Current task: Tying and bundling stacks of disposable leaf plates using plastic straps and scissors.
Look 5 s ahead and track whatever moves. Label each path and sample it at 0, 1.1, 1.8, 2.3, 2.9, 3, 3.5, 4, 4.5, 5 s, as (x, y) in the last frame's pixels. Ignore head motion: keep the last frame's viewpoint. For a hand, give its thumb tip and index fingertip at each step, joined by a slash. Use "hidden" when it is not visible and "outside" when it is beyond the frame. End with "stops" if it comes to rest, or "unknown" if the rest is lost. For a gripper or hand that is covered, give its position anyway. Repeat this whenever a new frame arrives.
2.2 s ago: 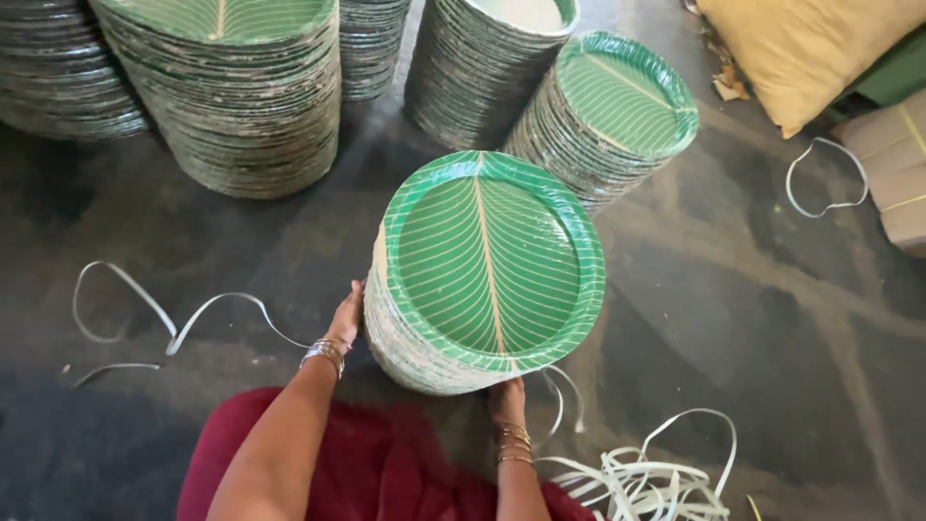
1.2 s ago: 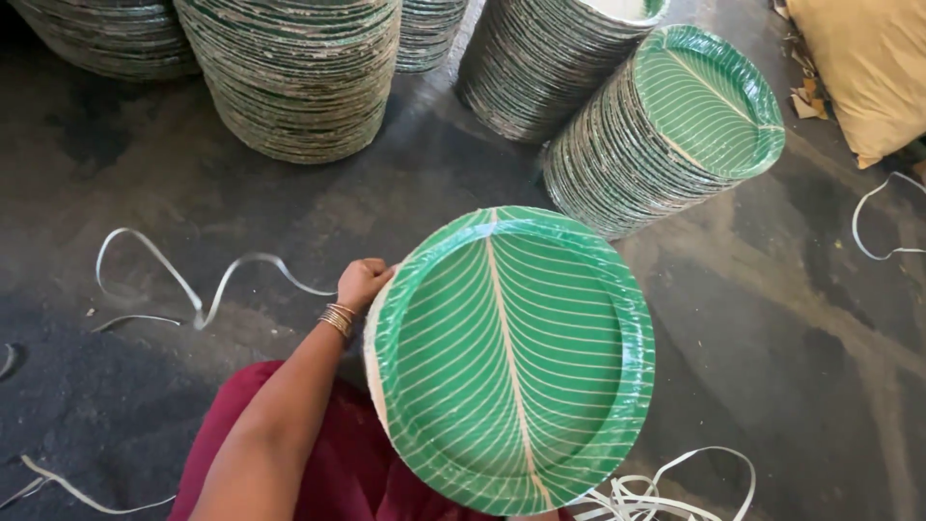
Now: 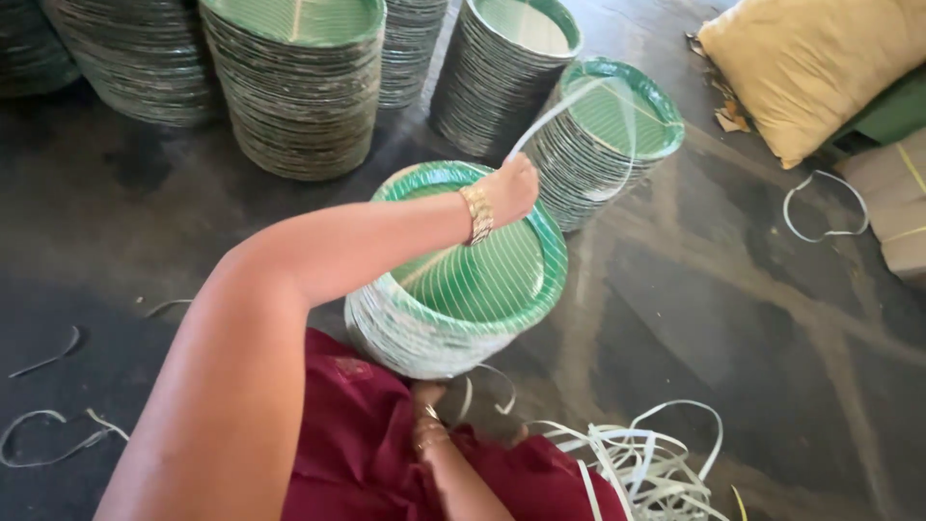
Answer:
stack of green leaf-pattern plates: (453, 275) (429, 229) (429, 229) (429, 229) (410, 242) (412, 241) (409, 241) (409, 241) (409, 241) (428, 252)
white plastic strap: (579, 94) (462, 203) (429, 205) (435, 217) (430, 261) (431, 264) (428, 257) (439, 269) (422, 277) (437, 275)
left hand: (520, 201)/(513, 189) (427, 294)/(429, 273) (392, 282)/(398, 260) (404, 312)/(409, 299) (419, 332)/(415, 335) (419, 330)/(408, 339) (403, 313)/(409, 333) (415, 330)/(420, 351) (410, 333)/(421, 337) (399, 358)/(406, 356)
right hand: (419, 367)/(426, 359) (396, 373)/(399, 367) (371, 378)/(385, 381) (417, 284)/(417, 294) (450, 280)/(454, 228) (450, 281)/(452, 229) (432, 314)/(433, 329) (432, 334)/(422, 340) (514, 372)/(492, 375) (496, 198)/(485, 212)

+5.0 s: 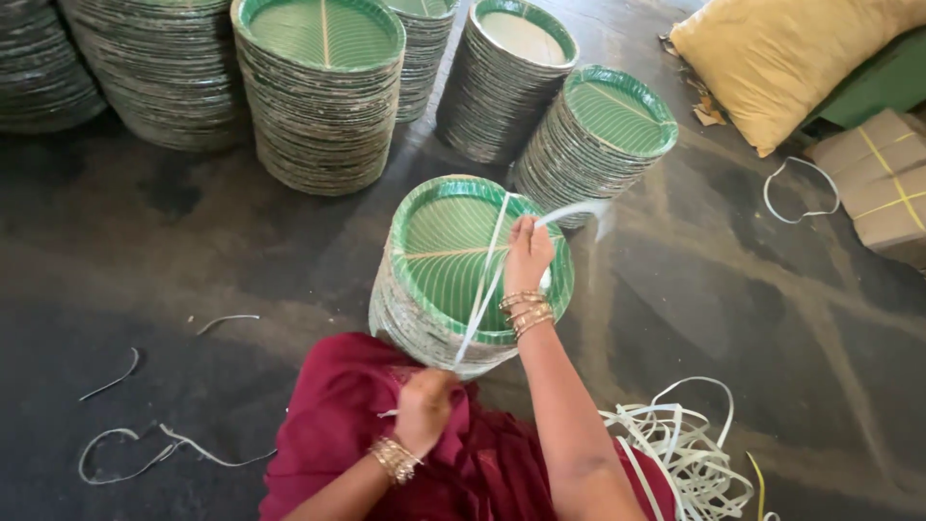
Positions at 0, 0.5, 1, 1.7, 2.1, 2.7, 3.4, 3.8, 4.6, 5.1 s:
stack of green leaf-pattern plates: (467, 275) (470, 264) (491, 282) (484, 271) stops
white plastic strap: (479, 297) (511, 287) (499, 303) (497, 289) (499, 289) (512, 242) (519, 271) (534, 250) (505, 287) (499, 299)
left hand: (445, 381)/(453, 378) (493, 378)/(501, 369) (471, 392)/(482, 385) (468, 387)/(480, 376) (485, 419)/(484, 419) (522, 305)/(519, 301) (506, 335)/(502, 327) (503, 329)/(507, 325) (491, 348)/(486, 351) (488, 352)/(484, 358)
right hand: (524, 216)/(514, 230) (558, 211)/(538, 215) (494, 217)/(490, 232) (493, 367)/(493, 339) (482, 359)/(486, 338) (496, 362)/(490, 357) (510, 374)/(504, 374) (501, 385)/(501, 390) (539, 339)/(530, 353) (521, 309)/(519, 296)

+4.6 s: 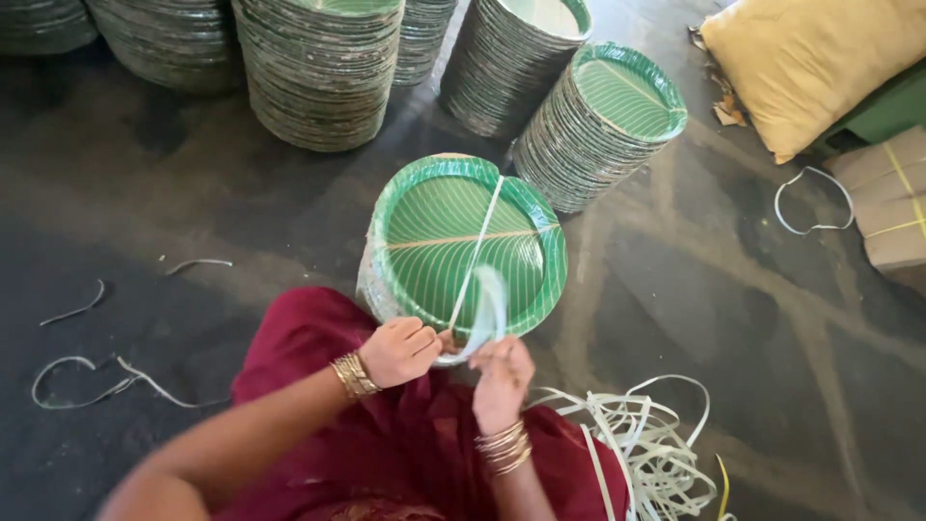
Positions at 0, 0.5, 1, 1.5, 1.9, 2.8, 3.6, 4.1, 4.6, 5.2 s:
stack of green leaf-pattern plates: (463, 258) (463, 258) (463, 258) (463, 258) (463, 258) (463, 258) (444, 263) (460, 262) stops
white plastic strap: (466, 285) (456, 297) (458, 294) (475, 249) (465, 273) (459, 262) (468, 274) (463, 267) (474, 274) (475, 286)
left hand: (440, 346)/(434, 348) (441, 349)/(436, 355) (430, 386)/(432, 376) (432, 322)/(438, 315) (445, 335)/(447, 328) (441, 328)/(427, 342) (441, 321)/(427, 342) (439, 320)/(423, 336) (444, 334)/(433, 337) (445, 337)/(429, 343)
right hand: (495, 343)/(484, 355) (474, 310)/(474, 297) (441, 358)/(444, 347) (440, 342)/(443, 344) (450, 344)/(451, 342) (442, 297)/(459, 294) (505, 200)/(517, 185) (457, 313)/(434, 306) (471, 309)/(461, 295) (464, 341)/(469, 352)

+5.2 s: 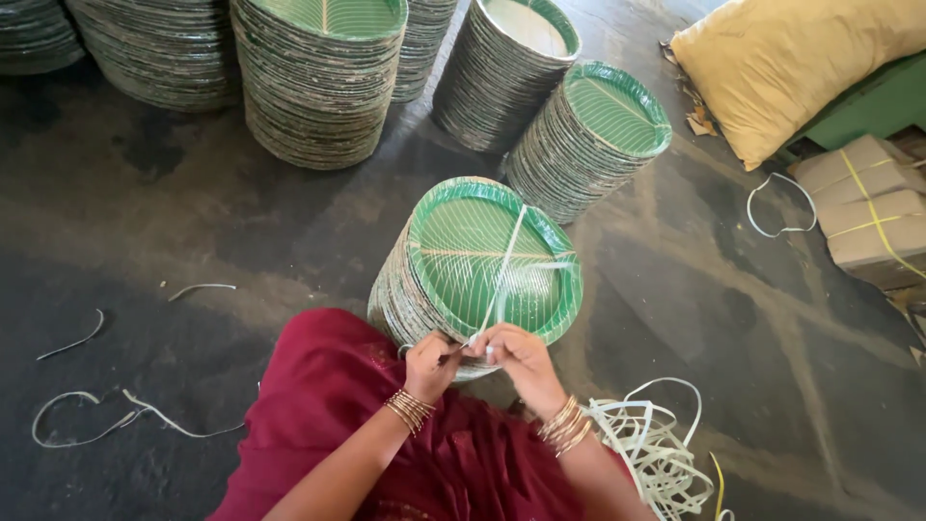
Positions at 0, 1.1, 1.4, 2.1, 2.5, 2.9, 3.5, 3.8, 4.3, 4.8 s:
white plastic strap: (495, 297) (495, 310) (492, 318) (486, 331) (484, 318) (480, 321) (472, 322) (477, 319) (487, 322) (475, 323)
left hand: (462, 347)/(449, 354) (455, 343)/(454, 344) (455, 376)/(457, 370) (472, 372)/(459, 366) (466, 355)/(455, 354) (459, 352)/(452, 355) (441, 356)/(442, 356) (445, 355)/(440, 348) (469, 329)/(466, 348) (436, 392)/(431, 392)
right hand: (490, 352)/(496, 362) (473, 372)/(464, 377) (517, 378)/(510, 386) (536, 458)/(539, 466) (536, 456)/(538, 460) (535, 454)/(538, 461) (530, 459)/(535, 467) (526, 465)/(530, 475) (511, 474)/(505, 484) (417, 447)/(404, 463)

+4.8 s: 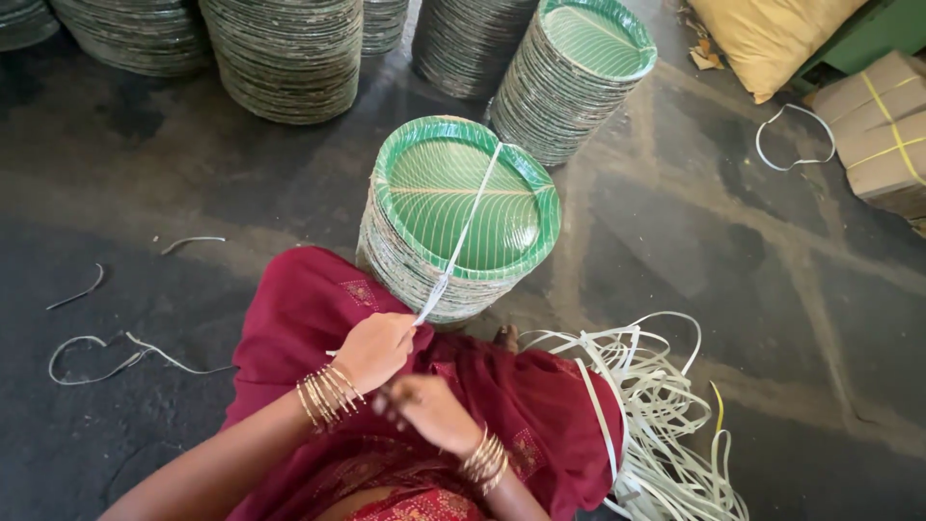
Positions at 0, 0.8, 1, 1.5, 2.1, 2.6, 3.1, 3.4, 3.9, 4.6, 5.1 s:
left hand: (413, 333)/(411, 334) (405, 343)/(418, 331) (415, 352)/(433, 332) (423, 336)/(415, 344) (417, 344)/(404, 347) (412, 325)/(412, 327) (388, 298)/(388, 292) (436, 319)/(427, 303) (432, 308)/(436, 300) (418, 316)/(432, 302) (423, 326)/(432, 312)
right hand: (397, 384)/(386, 399) (435, 338)/(431, 329) (428, 367)/(424, 354) (437, 341)/(430, 317) (435, 355)/(431, 341) (462, 351)/(457, 352) (510, 336)/(507, 337) (513, 345)/(515, 347) (473, 308)/(493, 289) (491, 317)/(495, 319) (508, 306)/(496, 317)

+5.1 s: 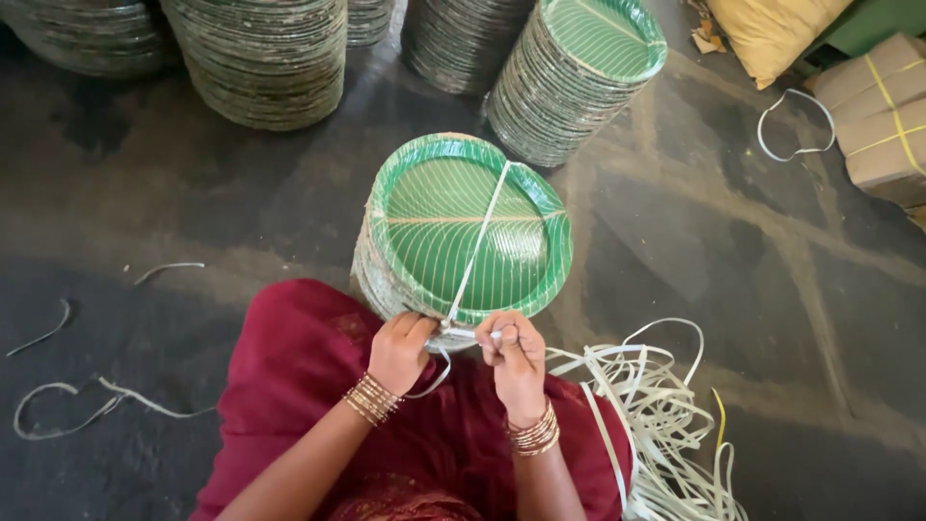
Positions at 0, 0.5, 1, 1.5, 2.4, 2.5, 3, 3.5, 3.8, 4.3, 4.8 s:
stack of green leaf-pattern plates: (463, 239) (463, 239) (463, 239) (463, 239) (463, 239) (463, 239) (469, 235) (450, 234) (433, 228) (441, 199) (450, 200)
white plastic strap: (456, 305) (450, 294) (454, 297) (457, 303) (457, 304) (459, 304) (459, 296) (421, 280) (349, 273) (401, 202) (417, 196)
left hand: (420, 344)/(429, 330) (407, 342)/(417, 336) (422, 348)/(429, 345) (422, 342)/(429, 358) (394, 310)/(389, 310) (395, 309)/(389, 308) (430, 246)/(404, 205) (378, 231)/(372, 184) (301, 239)/(316, 235) (373, 240)/(351, 214) (458, 290)/(459, 248)
right hand: (510, 326)/(498, 338) (482, 380)/(478, 375) (412, 354)/(401, 343) (440, 344)/(437, 326) (522, 328)/(521, 335) (522, 323)/(521, 326) (562, 293)/(541, 291) (523, 288)/(497, 283) (547, 272)/(548, 254) (481, 295)/(507, 260) (464, 301)/(506, 260)

